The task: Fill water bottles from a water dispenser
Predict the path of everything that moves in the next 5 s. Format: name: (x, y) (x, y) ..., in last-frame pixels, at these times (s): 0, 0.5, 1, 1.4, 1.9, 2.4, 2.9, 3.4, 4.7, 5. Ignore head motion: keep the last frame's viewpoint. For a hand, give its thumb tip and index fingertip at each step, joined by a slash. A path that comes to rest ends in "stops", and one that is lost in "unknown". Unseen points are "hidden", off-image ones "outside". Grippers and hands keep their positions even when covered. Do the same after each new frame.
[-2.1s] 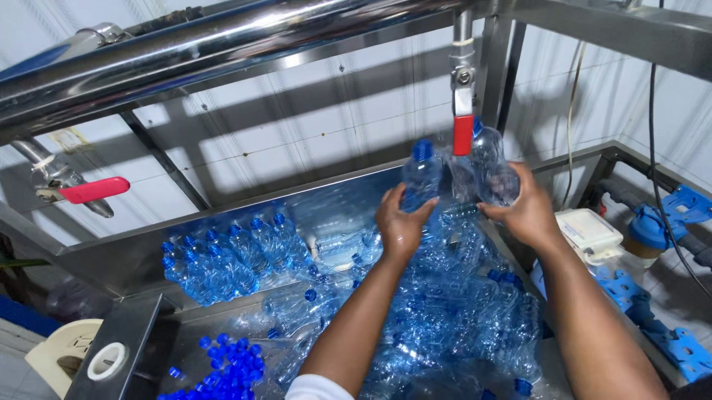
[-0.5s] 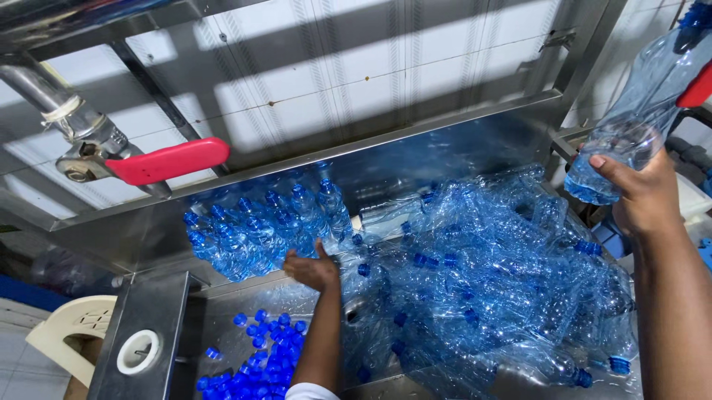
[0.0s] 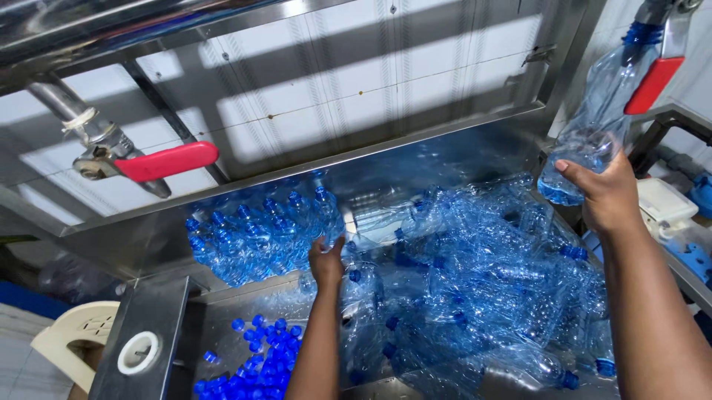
clear blue plastic bottle: (599, 117) (565, 119) (576, 124) (588, 121) (586, 118) (580, 123) (590, 127) (579, 128) (449, 163) (333, 207)
clear blue plastic bottle: hidden (513, 205) (675, 154) (684, 155) (687, 151) (684, 153) (692, 162) (680, 161) (596, 123) (597, 114)
left hand: (341, 234)/(326, 236) (447, 234)/(486, 234) (472, 196)/(448, 176) (386, 242)/(383, 213) (437, 304)/(445, 262) (437, 281)/(430, 261) (399, 234)/(382, 220) (456, 287)/(452, 248) (479, 185)/(441, 167) (332, 213)/(330, 214)
right hand: (556, 162)/(588, 129) (590, 185)/(591, 132) (638, 198)/(611, 123) (642, 202)/(615, 128) (646, 199)/(607, 126) (643, 201)/(608, 131) (655, 211)/(622, 132) (638, 195)/(615, 147) (579, 155)/(600, 118) (559, 162)/(593, 115)

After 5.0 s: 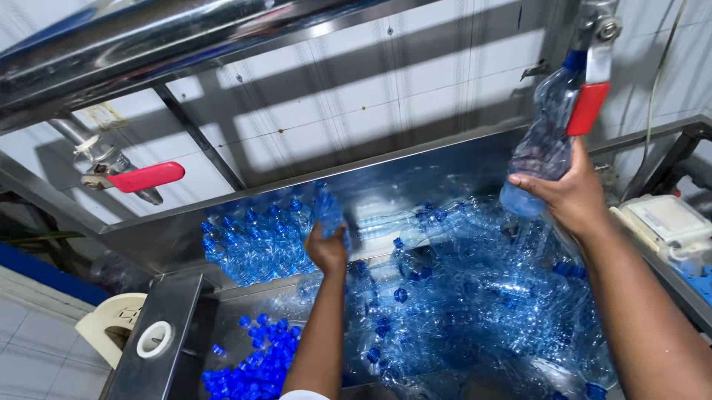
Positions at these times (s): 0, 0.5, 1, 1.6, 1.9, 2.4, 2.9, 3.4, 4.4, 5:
clear blue plastic bottle: (328, 217) (332, 231) (328, 233) (328, 226) stops
clear blue plastic bottle: (547, 136) (570, 136) (562, 136) (560, 136) (559, 140) (554, 138) (552, 140) (553, 141) (527, 144) (536, 149)
clear blue plastic bottle: hidden hidden hidden hidden hidden (379, 226) (379, 226) (388, 221) (579, 176) (587, 156)
left hand: (320, 223)/(319, 223) (309, 243)/(310, 249) (330, 257)/(304, 260) (347, 231)/(332, 237) (340, 251)/(330, 262) (325, 257)/(318, 263) (368, 237)/(362, 231) (376, 240)/(372, 223) (562, 184)/(473, 136) (573, 153)/(541, 141)
right hand: (510, 182)/(549, 135) (538, 173)/(570, 147) (542, 195)/(543, 182) (550, 207)/(538, 185) (549, 210)/(539, 186) (543, 207)/(532, 184) (546, 208)/(536, 187) (544, 204)/(540, 178) (549, 226)/(540, 204) (563, 209)/(599, 170)

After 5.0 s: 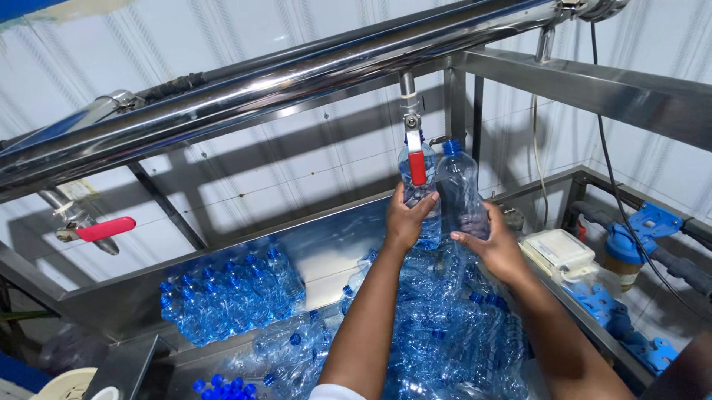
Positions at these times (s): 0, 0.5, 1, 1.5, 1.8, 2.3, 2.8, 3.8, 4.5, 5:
clear blue plastic bottle: (421, 191) (416, 190) (414, 192) (314, 247) (316, 269) (304, 270) stops
clear blue plastic bottle: (461, 194) (456, 193) (470, 188) (429, 192) (439, 193) (440, 190) (439, 190) (426, 195) (424, 199) (422, 201)
left hand: (442, 193)/(427, 186) (437, 193)/(422, 185) (433, 198)/(410, 188) (331, 248)/(307, 246) (309, 264)/(304, 275) (298, 274)/(300, 277) (335, 267)/(323, 270) (355, 268)/(359, 252) (323, 254)/(327, 248) (377, 254)/(389, 246)
right hand: (448, 235)/(474, 205) (447, 233)/(475, 189) (471, 228)/(490, 185) (415, 221)/(433, 188) (418, 230)/(450, 191) (420, 229)/(446, 191) (420, 227)/(448, 191) (406, 226)/(435, 191) (408, 231)/(434, 193) (414, 264)/(433, 205)

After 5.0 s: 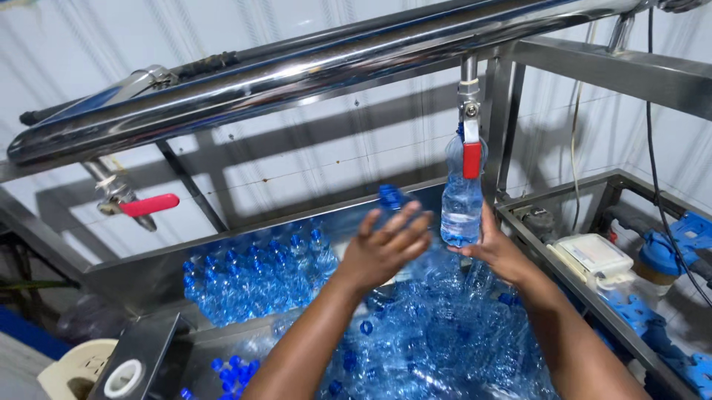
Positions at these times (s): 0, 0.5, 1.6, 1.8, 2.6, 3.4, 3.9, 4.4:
clear blue plastic bottle: (463, 189) (471, 190) (481, 190) (485, 190) (470, 195) (356, 245) (350, 248) (347, 256)
clear blue plastic bottle: (392, 233) (490, 209) (520, 179) (511, 181) (502, 180) (485, 189) (484, 191) (471, 190)
left hand: (417, 240)/(430, 233) (477, 185)/(434, 162) (483, 186)/(471, 181) (483, 186)/(471, 177) (476, 197)/(456, 180) (343, 246)/(341, 258) (362, 256)/(342, 255) (410, 256)/(389, 256)
right hand: (453, 254)/(473, 195) (490, 249)/(472, 225) (502, 219)/(516, 200) (497, 223)/(518, 194) (503, 221)/(530, 179) (463, 219)/(481, 192) (461, 224)/(481, 192) (455, 220)/(471, 190)

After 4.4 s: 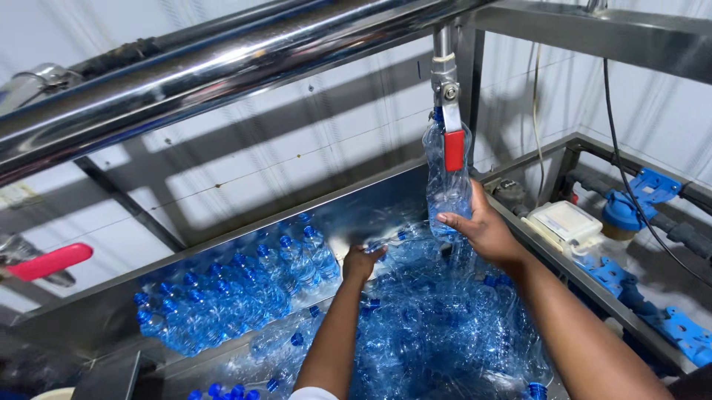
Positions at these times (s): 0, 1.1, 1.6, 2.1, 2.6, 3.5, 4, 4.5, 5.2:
clear blue plastic bottle: (447, 178) (442, 181) (445, 168) (448, 184) (441, 184) (445, 186) (444, 187) (448, 190) (363, 219)
clear blue plastic bottle: (384, 244) (437, 251) (450, 219) (477, 193) (503, 187) (488, 177) (490, 178) (487, 180) (472, 176)
left hand: (387, 248)/(364, 250) (390, 249)/(421, 248) (427, 248)/(440, 261) (480, 180)/(441, 161) (473, 176)/(438, 157) (469, 181)/(439, 165) (472, 180)/(443, 164) (471, 176)/(448, 168) (380, 221)/(349, 216)
right hand: (434, 212)/(447, 177) (445, 247)/(454, 181) (454, 277)/(455, 186) (477, 238)/(466, 209) (497, 210)/(491, 201) (480, 230)/(495, 191) (475, 238)/(489, 194) (477, 231)/(498, 186) (459, 225)/(487, 176)

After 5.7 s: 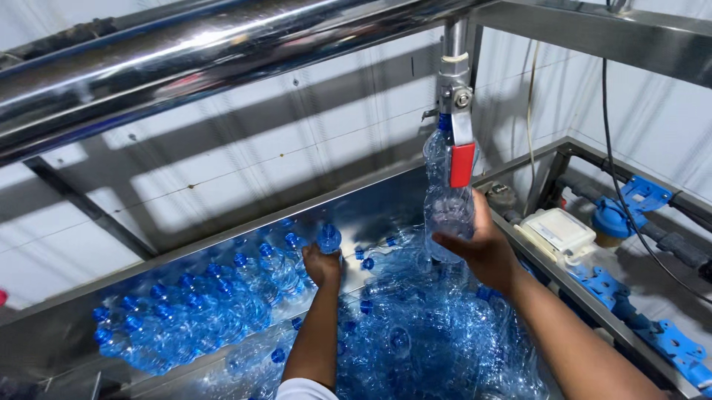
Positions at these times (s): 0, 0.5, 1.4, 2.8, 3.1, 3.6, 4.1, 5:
clear blue plastic bottle: (448, 191) (441, 188) (427, 183) (426, 192) (425, 189) (435, 185) (441, 176) (436, 194)
left hand: (322, 241)/(317, 243) (331, 259)/(319, 268) (360, 283)/(371, 255) outside (390, 264)/(359, 232) (461, 190)/(429, 175) (466, 185)/(431, 175) (472, 195)/(433, 180)
right hand: (416, 228)/(445, 182) (416, 233)/(441, 183) (405, 236)/(431, 190) (423, 245)/(438, 199) (416, 245)/(432, 203) (424, 186)/(414, 193) (394, 175)/(381, 177) (454, 162)/(446, 159)

